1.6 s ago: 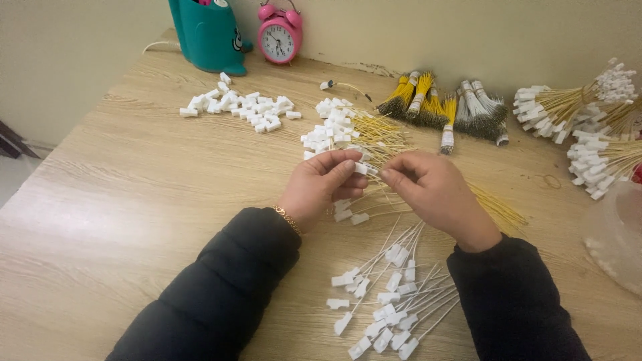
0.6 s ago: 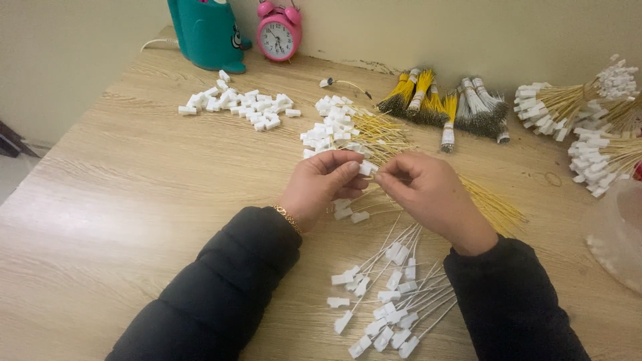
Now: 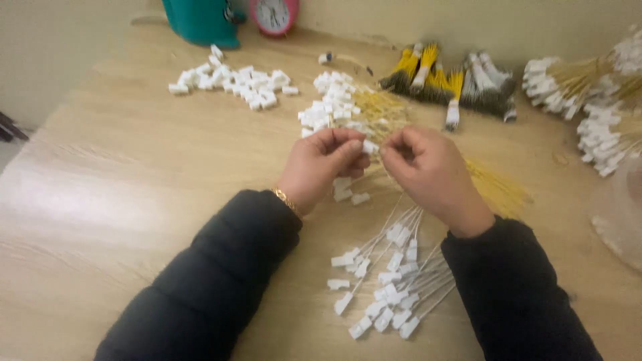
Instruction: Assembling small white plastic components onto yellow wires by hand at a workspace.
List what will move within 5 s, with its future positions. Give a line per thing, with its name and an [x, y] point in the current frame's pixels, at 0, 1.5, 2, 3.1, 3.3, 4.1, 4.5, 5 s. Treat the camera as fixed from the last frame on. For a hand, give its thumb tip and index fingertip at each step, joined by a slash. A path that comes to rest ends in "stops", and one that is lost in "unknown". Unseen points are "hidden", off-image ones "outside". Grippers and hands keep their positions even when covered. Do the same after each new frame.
bunch of yellow wires: [492, 189] [485, 172] [501, 183] [556, 167] [560, 159] [415, 160] [451, 149] [449, 153]
left hand: [359, 144]/[361, 139] [353, 186]/[361, 167] [352, 181]/[360, 164] [355, 183]/[362, 177] [350, 175]/[353, 169] [374, 157]/[376, 153] [372, 208]/[376, 189] [398, 254]/[395, 227]
right hand: [380, 153]/[385, 157] [473, 179]/[492, 165] [487, 193]/[506, 193] [559, 139]/[536, 154] [552, 145]/[546, 148] [392, 152]/[390, 159] [420, 150]/[424, 158] [420, 151]/[424, 152]

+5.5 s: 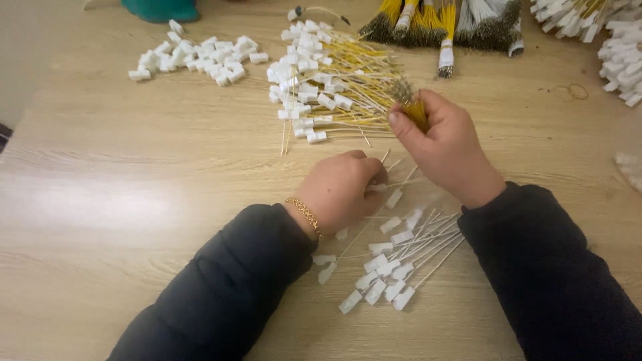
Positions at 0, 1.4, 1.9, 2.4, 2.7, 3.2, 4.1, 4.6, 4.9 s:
bunch of yellow wires: [415, 112] [389, 114] [389, 119] [380, 127] [381, 123] [463, 48] [499, 51] [413, 94] [394, 108]
white connector with wire: [377, 188] [343, 125] [346, 127] [350, 131] [352, 129] hidden hidden hidden hidden
white connector with wire: [394, 199] [394, 199] [394, 199] [394, 199] [394, 199] [394, 199] [392, 200] [359, 121] [351, 117]
left hand: [375, 195]/[380, 178] [334, 122]/[343, 107] [339, 126]/[341, 105] [342, 128]/[341, 110] [345, 124]/[343, 109] [376, 158]/[376, 130] [395, 207]/[385, 197] [365, 124]/[367, 113] [351, 111]/[356, 107]
right hand: [392, 116]/[397, 120] [377, 127]/[386, 132] [375, 129]/[378, 128] [372, 135]/[367, 125] [371, 130]/[367, 127] [452, 47]/[439, 65] [484, 51]/[469, 55] [391, 102]/[392, 115] [371, 111]/[376, 129]

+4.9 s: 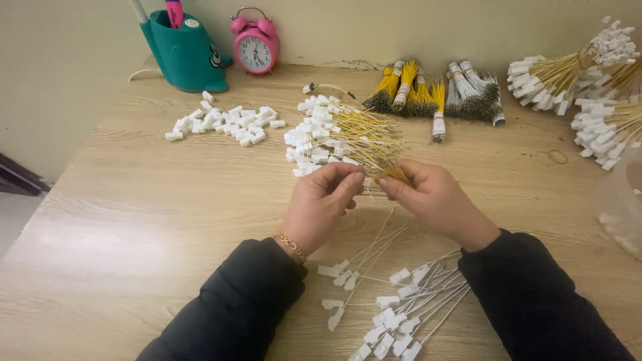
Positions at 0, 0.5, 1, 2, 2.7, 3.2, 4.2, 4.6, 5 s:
bunch of yellow wires: [397, 174] [401, 174] [404, 167] [396, 180] [394, 171] [420, 157] [391, 174] [393, 176] [394, 181]
left hand: [360, 175]/[364, 171] [359, 177]/[363, 175] [347, 170]/[353, 172] [349, 166]/[356, 182] [355, 167]/[358, 181] [336, 159]/[314, 137] [350, 170]/[353, 176] [349, 169]/[351, 177] [355, 173]/[356, 183]
right hand: [377, 176]/[382, 191] [377, 179]/[380, 185] [392, 172]/[398, 176] [374, 183]/[380, 183] [381, 174]/[378, 179] [406, 154]/[395, 167] [374, 169]/[371, 193] [369, 184]/[373, 183] [371, 180]/[372, 179]

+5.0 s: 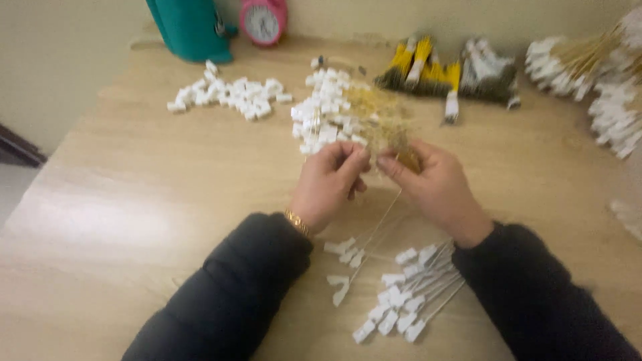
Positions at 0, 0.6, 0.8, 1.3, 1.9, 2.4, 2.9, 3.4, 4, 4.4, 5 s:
bunch of yellow wires: [407, 159] [413, 149] [411, 151] [493, 106] [398, 160] [424, 153] [408, 155] [405, 156] [403, 156] [396, 159] [474, 116]
white connector with wire: [333, 248] [333, 248] [338, 243] [344, 151] [360, 166] [350, 158] [357, 161] [361, 165] [364, 164] [366, 166] [331, 140]
left hand: [366, 150]/[366, 160] [329, 259]/[338, 233] [330, 248]/[336, 236] [334, 149]/[339, 152] [349, 161]/[358, 170] [349, 157]/[354, 155] [351, 161]/[359, 159] [354, 163]/[361, 162] [357, 162]/[361, 163] [360, 167]/[363, 167] [333, 146]/[333, 137]
right hand: [383, 158]/[384, 157] [389, 149]/[388, 151] [392, 150]/[391, 154] [465, 105]/[461, 123] [391, 171]/[393, 177] [398, 168]/[397, 164] [390, 164]/[408, 176] [388, 166]/[404, 173] [392, 163]/[403, 174] [383, 164]/[391, 175] [448, 108]/[434, 116]

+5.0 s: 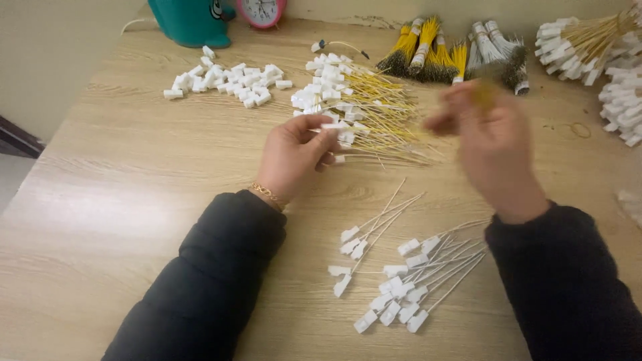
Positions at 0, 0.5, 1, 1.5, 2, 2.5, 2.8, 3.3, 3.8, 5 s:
bunch of yellow wires: [481, 100] [483, 115] [487, 104] [421, 137] [401, 153] [399, 148] [396, 150] [404, 146] [405, 145] [421, 141]
white connector with wire: [349, 234] [352, 230] [355, 226] [364, 223] [366, 156] [362, 151] [361, 152] [360, 152] [365, 153] [353, 143]
left hand: [333, 133]/[333, 124] [351, 234]/[355, 219] [352, 230]/[350, 222] [357, 227]/[360, 214] [363, 155]/[365, 149] [361, 149]/[364, 147] [361, 148]/[363, 152] [359, 149]/[361, 154] [365, 154]/[368, 154] [343, 143]/[352, 131]
right hand: [454, 92]/[439, 101] [477, 95]/[467, 103] [478, 86]/[456, 89] [401, 132]/[401, 159] [381, 156]/[382, 172] [384, 149]/[380, 160] [381, 156]/[380, 162] [382, 151]/[378, 153] [380, 152]/[379, 151] [395, 143]/[397, 146]

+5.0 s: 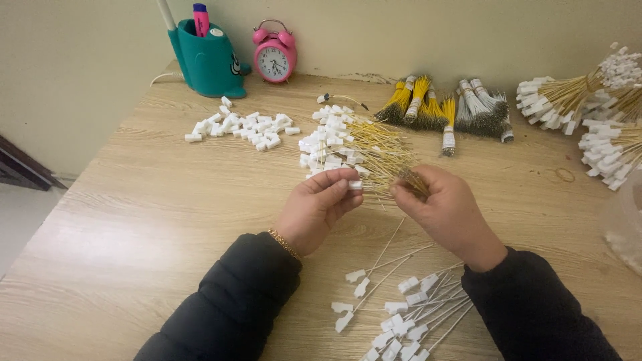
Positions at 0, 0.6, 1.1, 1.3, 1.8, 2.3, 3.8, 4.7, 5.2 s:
bunch of yellow wires: [415, 185] [411, 187] [405, 190] [402, 191] [399, 194] [497, 136] [386, 188] [403, 185] [402, 188]
white connector with wire: [355, 185] [356, 188] [359, 190] [364, 192] [364, 193] [335, 188] hidden hidden hidden
white connector with wire: [355, 276] [355, 276] [355, 276] [355, 276] [355, 276] [355, 276] [357, 193] [357, 188] [361, 191]
left hand: [346, 185]/[354, 174] [349, 189]/[355, 174] [353, 190]/[359, 176] [357, 193]/[363, 179] [359, 193]/[363, 174] [344, 194]/[344, 163] [359, 195]/[360, 195] [350, 189]/[354, 179] [353, 192]/[358, 183]
right hand: [393, 186]/[394, 189] [388, 189]/[395, 193] [386, 194]/[392, 199] [383, 196]/[389, 199] [380, 197]/[387, 200] [483, 135]/[469, 140] [378, 192]/[377, 212] [387, 188]/[395, 202] [390, 192]/[400, 207]

